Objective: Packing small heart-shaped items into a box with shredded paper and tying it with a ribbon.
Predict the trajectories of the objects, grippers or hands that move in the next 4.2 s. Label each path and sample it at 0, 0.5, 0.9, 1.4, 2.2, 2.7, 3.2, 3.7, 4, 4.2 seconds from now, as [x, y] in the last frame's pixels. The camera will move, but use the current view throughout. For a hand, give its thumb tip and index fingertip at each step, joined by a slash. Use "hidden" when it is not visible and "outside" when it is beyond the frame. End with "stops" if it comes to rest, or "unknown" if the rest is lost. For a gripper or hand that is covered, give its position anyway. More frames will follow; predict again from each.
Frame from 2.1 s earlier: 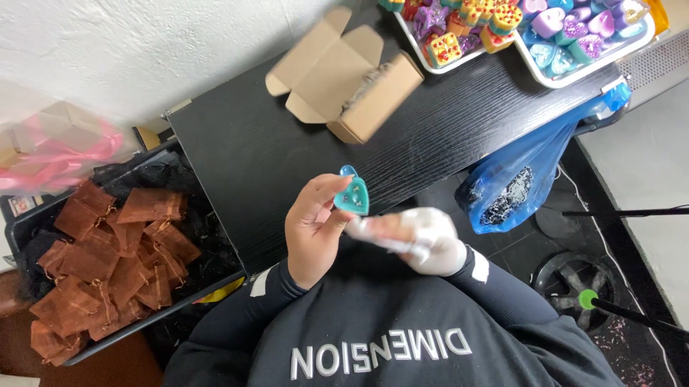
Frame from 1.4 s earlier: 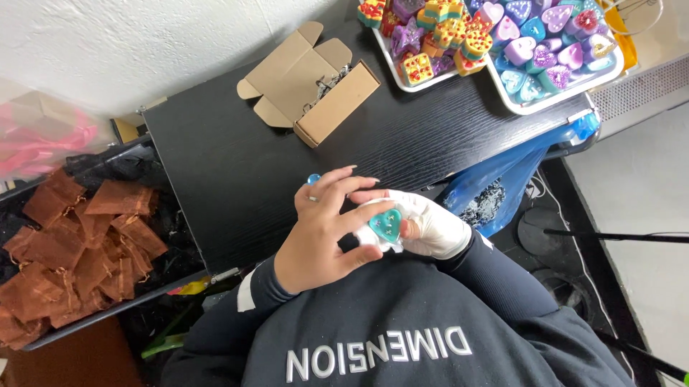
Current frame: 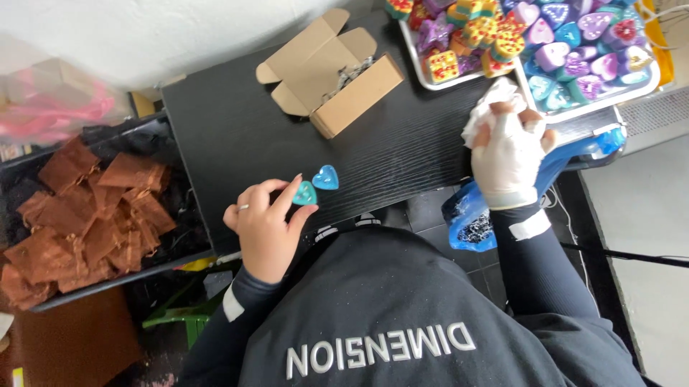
crumpled white tissue: [490, 111] [510, 120] stops
brown organza drawstring pouch: hidden hidden hidden [97, 206] [162, 215] [387, 255] [452, 244] [435, 220] [410, 226] [400, 216]
left hand: [314, 206]/[296, 180] [248, 218]/[219, 190] [151, 202]/[125, 181] [89, 214]/[91, 229] [138, 217]/[134, 223] [378, 238]/[375, 234] [430, 221]/[426, 221] [419, 202]/[428, 200] [381, 195]/[403, 180] [393, 216]/[399, 168]
right hand: [485, 132]/[495, 113] [492, 157]/[485, 131] [396, 177]/[385, 177] [384, 169]/[377, 170] [384, 180]/[380, 180] [391, 271]/[388, 234] [457, 254]/[482, 241] [444, 236]/[452, 218] [430, 253]/[440, 225] [414, 257]/[420, 228]

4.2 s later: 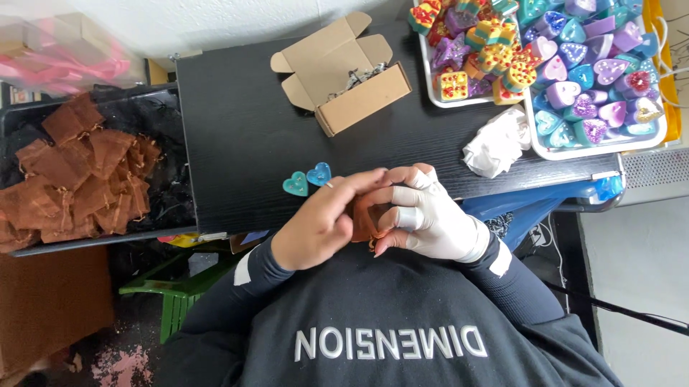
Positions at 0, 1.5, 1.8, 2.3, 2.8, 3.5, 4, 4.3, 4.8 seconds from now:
blue heart-shaped soap: [319, 174] [435, 184] [418, 184] [401, 185] [385, 186] [394, 189] [402, 188] [410, 180] [410, 180]
brown organza drawstring pouch: [369, 216] [400, 190] [402, 186] [397, 179] [392, 181] [397, 187] [408, 184] [413, 168] [413, 168]
left hand: [362, 215]/[374, 169] [403, 207]/[407, 154] [410, 206]/[411, 150] [401, 195]/[398, 135] [415, 193]/[404, 138] [387, 150]/[391, 139] [397, 157]/[387, 133] [366, 169]/[360, 135] [367, 192]/[352, 141]
right hand: [379, 259]/[388, 231] [426, 203]/[431, 161] [414, 211]/[421, 166] [392, 199]/[401, 150] [410, 178]/[406, 149] [439, 193]/[446, 154] [451, 162]/[458, 150] [452, 152]/[456, 133] [373, 208]/[378, 163]

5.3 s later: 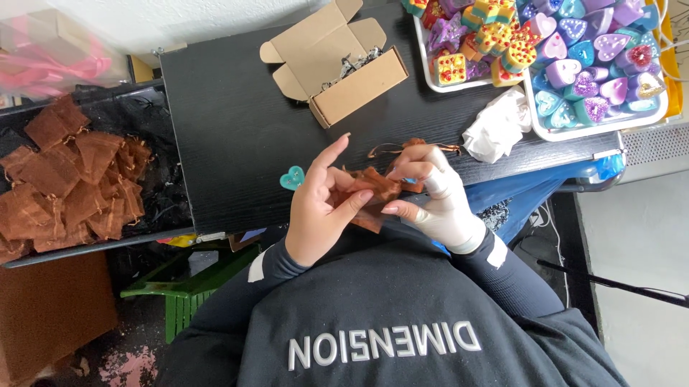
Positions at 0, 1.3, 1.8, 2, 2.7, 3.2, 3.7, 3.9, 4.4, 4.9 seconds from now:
teal heart-shaped soap: [293, 178] [293, 178] [293, 178] [293, 178] [311, 198] [386, 168] [374, 179] [368, 180] [346, 186] [344, 178]
brown organza drawstring pouch: [369, 197] [357, 226] [307, 215] [291, 227] [260, 208] [345, 186] [357, 187] [354, 184] [354, 179] [352, 174]
left hand: [369, 195]/[345, 137] [365, 209]/[353, 191] [319, 251]/[304, 155] [314, 253]/[300, 173] [272, 216]/[251, 164] [354, 200]/[348, 143] [367, 204]/[362, 146] [364, 200]/[358, 141] [365, 188]/[353, 135] [363, 181]/[355, 144]
right hand: [384, 209]/[392, 179] [383, 231]/[396, 224] [331, 232]/[338, 219] [321, 240]/[313, 221] [301, 213]/[279, 185] [367, 194]/[374, 153] [379, 197]/[367, 159] [372, 200]/[361, 160] [347, 204]/[346, 148] [369, 181]/[357, 149]

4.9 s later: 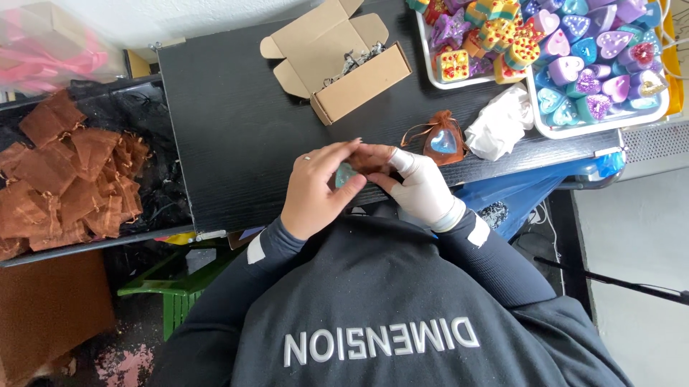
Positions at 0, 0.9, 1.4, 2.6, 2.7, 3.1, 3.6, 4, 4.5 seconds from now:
teal heart-shaped soap: [346, 175] [356, 174] [385, 184] [386, 217] [386, 218] [386, 216] [380, 215] stops
cardboard box with shredded paper: [353, 74] [353, 74] [356, 70] [356, 151] stops
brown organza drawstring pouch: [355, 172] [364, 172] [387, 182] [383, 214] [383, 215] [384, 213] [378, 212] stops
left hand: [367, 179]/[358, 142] [351, 173]/[354, 148] [358, 117]/[332, 76] [330, 196]/[317, 177] [338, 196]/[320, 177] [345, 196]/[319, 173] [339, 194]/[317, 173] [357, 193]/[320, 176] [353, 195]/[343, 163]
right hand: [371, 180]/[360, 147] [369, 186]/[379, 156] [403, 181]/[404, 167] [397, 201]/[384, 197] [397, 201]/[384, 197] [397, 200]/[386, 194] [392, 199]/[380, 195] stops

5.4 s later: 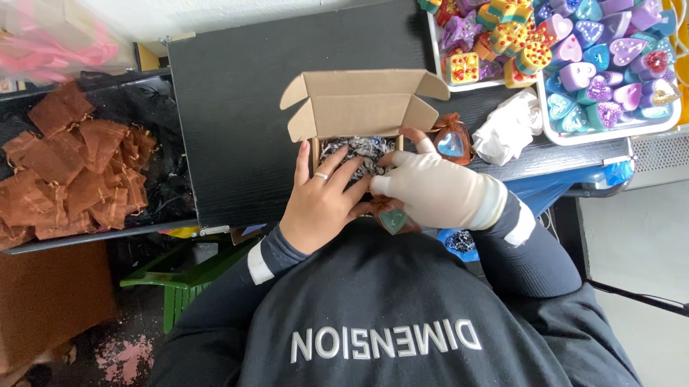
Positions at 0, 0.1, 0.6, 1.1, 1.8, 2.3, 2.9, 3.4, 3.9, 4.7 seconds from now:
teal heart-shaped soap: [393, 220] [394, 219] [366, 184] [342, 176] [337, 168] stops
brown organza drawstring pouch: [392, 217] [394, 216] [370, 179] [342, 172] [337, 166] [335, 167] [336, 165] [337, 166] [337, 167] [345, 166]
left hand: [370, 206]/[368, 179] [366, 205]/[367, 179] [334, 202]/[341, 191] [338, 200]/[338, 192] [331, 203]/[337, 195] [300, 171]/[285, 150] [307, 163]/[300, 161] [349, 198]/[322, 187] [356, 204]/[321, 188] [358, 193]/[343, 164]
right hand: [398, 212]/[380, 192] [397, 209]/[385, 191] [378, 165]/[377, 156] [356, 157]/[339, 149] [347, 190]/[331, 144] [337, 185]/[332, 149] [338, 183]/[336, 148] [341, 182]/[337, 148] [342, 182]/[335, 147] [438, 143]/[454, 105]

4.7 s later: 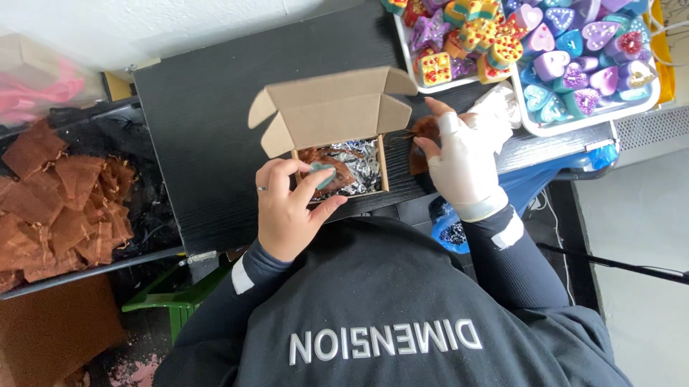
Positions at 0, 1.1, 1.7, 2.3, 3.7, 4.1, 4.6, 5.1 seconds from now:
brown organza drawstring pouch: [424, 145] [357, 173] [352, 175] [351, 174] [351, 173] [351, 173] [348, 173] [353, 176]
left hand: [344, 199]/[326, 172] [340, 201]/[318, 161] [341, 201]/[319, 161] [344, 201]/[318, 161] [341, 201]/[321, 162] [342, 201]/[321, 162] [341, 200]/[321, 163] [330, 204]/[258, 156]
right hand: [419, 141]/[430, 102] [373, 169]/[373, 150] [357, 177]/[366, 145] [356, 186]/[357, 157] [345, 194]/[358, 158] [346, 192]/[351, 151] [347, 191]/[347, 156] [393, 192]/[438, 133]

